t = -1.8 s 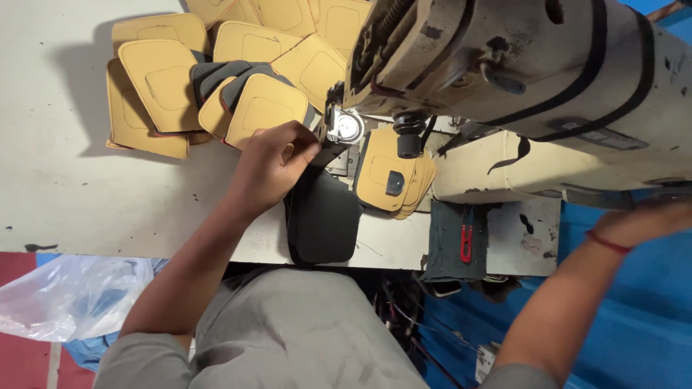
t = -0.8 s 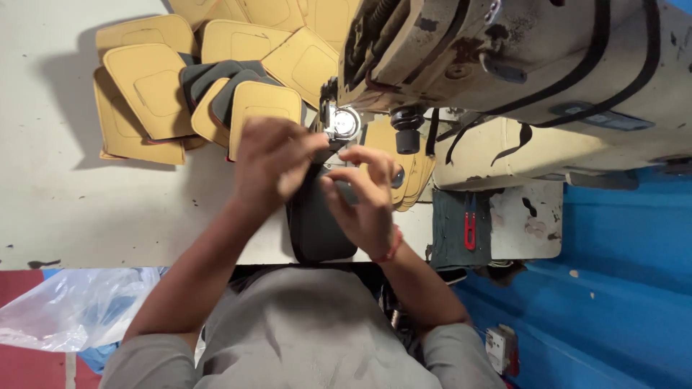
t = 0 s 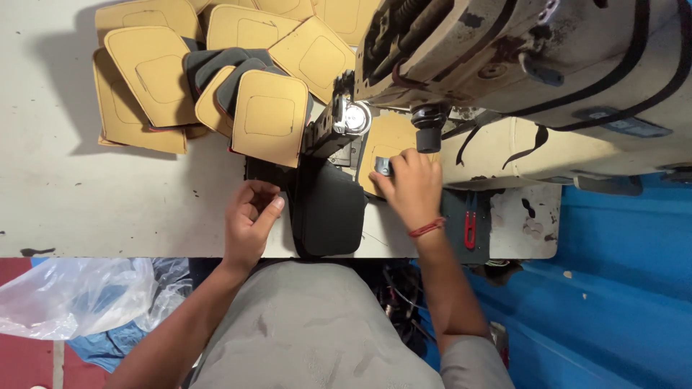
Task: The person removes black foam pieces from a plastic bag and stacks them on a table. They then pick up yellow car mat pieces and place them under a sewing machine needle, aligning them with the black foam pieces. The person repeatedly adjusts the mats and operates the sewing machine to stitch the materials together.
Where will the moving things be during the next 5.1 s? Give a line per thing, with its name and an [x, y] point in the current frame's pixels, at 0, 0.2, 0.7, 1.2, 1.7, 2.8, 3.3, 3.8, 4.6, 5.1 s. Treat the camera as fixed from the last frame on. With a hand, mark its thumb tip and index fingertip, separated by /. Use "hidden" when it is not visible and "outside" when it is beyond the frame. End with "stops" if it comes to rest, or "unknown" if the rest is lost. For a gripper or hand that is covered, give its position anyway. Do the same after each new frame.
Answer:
small metal bobbin cover: [383, 166] [379, 155] [367, 120] [370, 119] [363, 123] [355, 107] [351, 113] [350, 120] stops
yellow mat piece with black backing: [269, 117] [269, 117] [254, 117] [254, 117] [251, 120] [295, 61] [291, 61] [285, 77] stops
left hand: [280, 202]/[275, 194] [278, 193]/[277, 187] [276, 149]/[283, 149] [263, 150]/[276, 147] [280, 157]/[287, 145] [321, 110]/[325, 105] [316, 100]/[313, 97] [318, 195]/[309, 185] [318, 220]/[323, 203] [314, 203]/[303, 170]
right hand: [373, 175]/[388, 165] [384, 163]/[394, 162] [379, 119]/[375, 108] [385, 114]/[386, 104] [371, 107]/[366, 106] [348, 121]/[350, 110] [349, 116]/[347, 111] [356, 192]/[374, 173] [385, 169]/[404, 159] [382, 168]/[407, 144]

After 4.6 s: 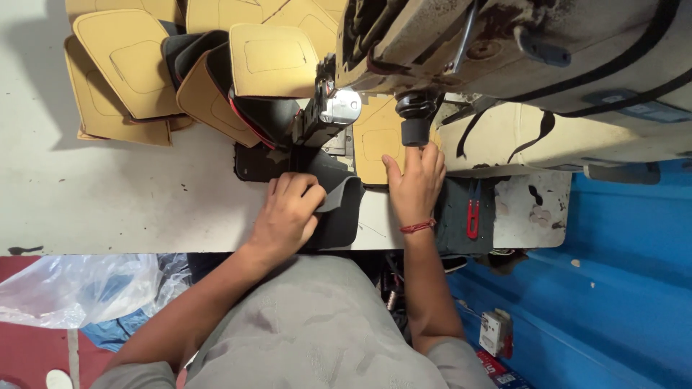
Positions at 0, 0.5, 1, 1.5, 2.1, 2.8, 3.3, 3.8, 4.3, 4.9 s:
yellow mat piece: [381, 143] [378, 144] [363, 202] [316, 199] [316, 198] [291, 178] [283, 161] [281, 148] [284, 141] [284, 132]
black foam piece: [333, 202] [322, 199] [316, 206] [318, 197] hidden hidden hidden hidden hidden hidden
left hand: [313, 215]/[318, 197] [309, 197]/[296, 162] [316, 214]/[330, 176] [296, 187]/[319, 176] [305, 196]/[313, 174] [285, 180]/[287, 147] [277, 156]/[277, 128] [275, 146]/[279, 114] [277, 137]/[283, 102] [274, 166]/[272, 115]
right hand: [384, 160]/[404, 149] [382, 159]/[408, 134] [395, 207]/[411, 192] [345, 200]/[358, 196] [349, 200]/[356, 200] [340, 185]/[339, 177] [329, 164]/[326, 166] [331, 153]/[327, 155] [550, 180]/[582, 172] [328, 201]/[319, 196]

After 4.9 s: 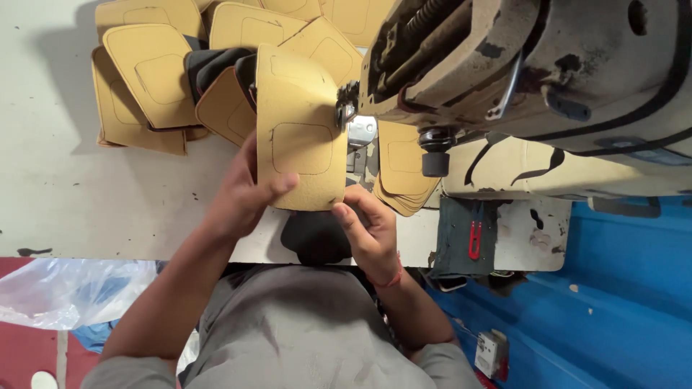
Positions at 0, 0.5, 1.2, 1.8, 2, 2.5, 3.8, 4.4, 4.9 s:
yellow mat piece: [302, 140] [301, 125] [297, 88] [269, 107] [270, 106] [275, 123] [295, 151] [296, 152] [301, 155]
left hand: [289, 173]/[288, 123] [289, 162]/[298, 155] [297, 117]/[286, 84] [289, 136]/[301, 133] [282, 127]/[283, 118] [287, 136]/[288, 125] [329, 211]/[341, 223] [284, 141]/[260, 98] [294, 183]/[275, 145]
right hand: [339, 209]/[330, 204] [334, 190]/[326, 192] [341, 149]/[327, 158] [335, 201]/[328, 207] [335, 204]/[328, 210] [332, 203]/[325, 209] [326, 221]/[328, 212] [316, 211]/[307, 212] [330, 222]/[318, 227]

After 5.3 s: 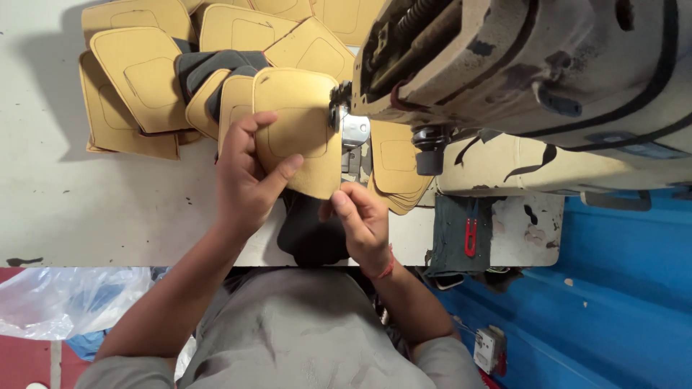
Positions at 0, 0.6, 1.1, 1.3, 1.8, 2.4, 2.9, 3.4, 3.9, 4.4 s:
yellow mat piece: [297, 132] [301, 81] [304, 59] [304, 46] [236, 106] stops
yellow mat piece: [399, 158] [399, 158] [399, 158] [399, 158] [390, 158] [417, 206] [311, 209] [306, 203] [295, 178] [294, 162]
black foam piece: [311, 225] [311, 225] [311, 225] [311, 225] [311, 225] [323, 214] hidden hidden hidden hidden
left hand: [298, 160]/[275, 119] [302, 107]/[274, 64] [299, 87]/[272, 43] [303, 76]/[275, 32] [263, 176]/[258, 148] [310, 215]/[301, 206] [269, 194]/[296, 175] [288, 197]/[291, 169] [281, 171]/[272, 146] [279, 148]/[271, 123]
right hand: [339, 196]/[326, 205] [567, 212]/[588, 203] [554, 197]/[584, 189] [522, 182]/[540, 173] [397, 162]/[414, 157] [443, 221]/[447, 216] [341, 226]/[347, 212] [339, 223]/[346, 211] [336, 194]/[329, 192] [557, 198]/[593, 191]

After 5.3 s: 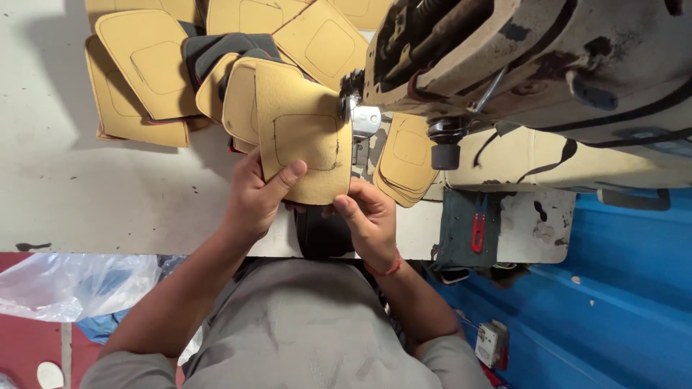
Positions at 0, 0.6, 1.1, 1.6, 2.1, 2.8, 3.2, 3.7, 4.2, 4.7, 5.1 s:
black foam piece: hidden hidden hidden hidden hidden [282, 180] [258, 154] hidden hidden hidden hidden
yellow mat piece: [305, 138] [304, 114] [304, 93] [295, 111] [290, 133] [289, 135] [278, 104] [284, 136] [296, 157] [303, 152] [305, 130]
left hand: [299, 166]/[304, 153] [303, 155]/[306, 142] [308, 115]/[315, 115] [304, 117]/[306, 116] [285, 138]/[305, 138] [306, 148]/[303, 138] [314, 119]/[306, 106] [300, 148]/[328, 168] [309, 267]/[314, 260] [294, 157]/[283, 138] [305, 150]/[286, 114]
right hand: [340, 198]/[331, 195] [340, 176]/[325, 177] [348, 149]/[331, 156] [335, 185]/[326, 188] [329, 212]/[327, 213] [324, 214]/[324, 212] [324, 211]/[323, 211] [326, 216]/[326, 210] [341, 214]/[329, 207] [333, 215]/[325, 219] [343, 196]/[328, 205]

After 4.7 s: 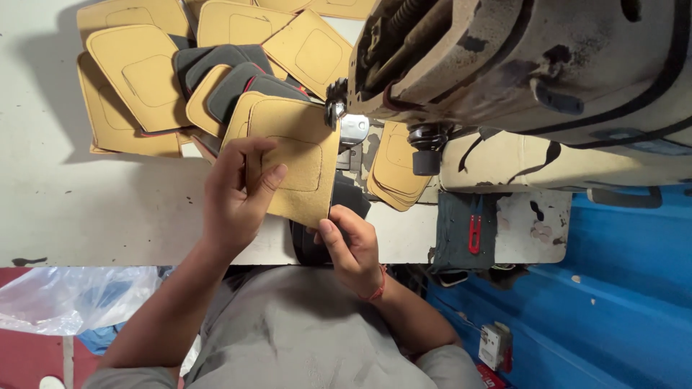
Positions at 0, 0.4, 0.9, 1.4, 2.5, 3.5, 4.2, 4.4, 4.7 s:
yellow mat piece: [293, 162] [293, 141] [296, 100] [293, 59] [310, 92] stops
yellow mat piece: [400, 162] [400, 162] [400, 162] [400, 162] [392, 164] [374, 240] [300, 214] [292, 210] [285, 207]
black foam piece: [324, 221] [324, 221] [324, 221] [324, 221] [338, 215] [323, 213] hidden hidden hidden
left hand: [282, 168]/[270, 150] [292, 160]/[271, 127] [295, 118]/[278, 80] [288, 73]/[273, 33] [326, 215]/[314, 173] [309, 198]/[316, 181] [287, 197]/[297, 178] [275, 193]/[287, 169] [272, 191]/[280, 166]
right hand: [323, 223]/[316, 227] [332, 204]/[318, 214] [346, 172]/[332, 182] [578, 195]/[586, 187] [401, 176]/[429, 148] [390, 239]/[381, 235] [338, 228]/[335, 233] [343, 224]/[342, 224] [337, 221]/[340, 217]

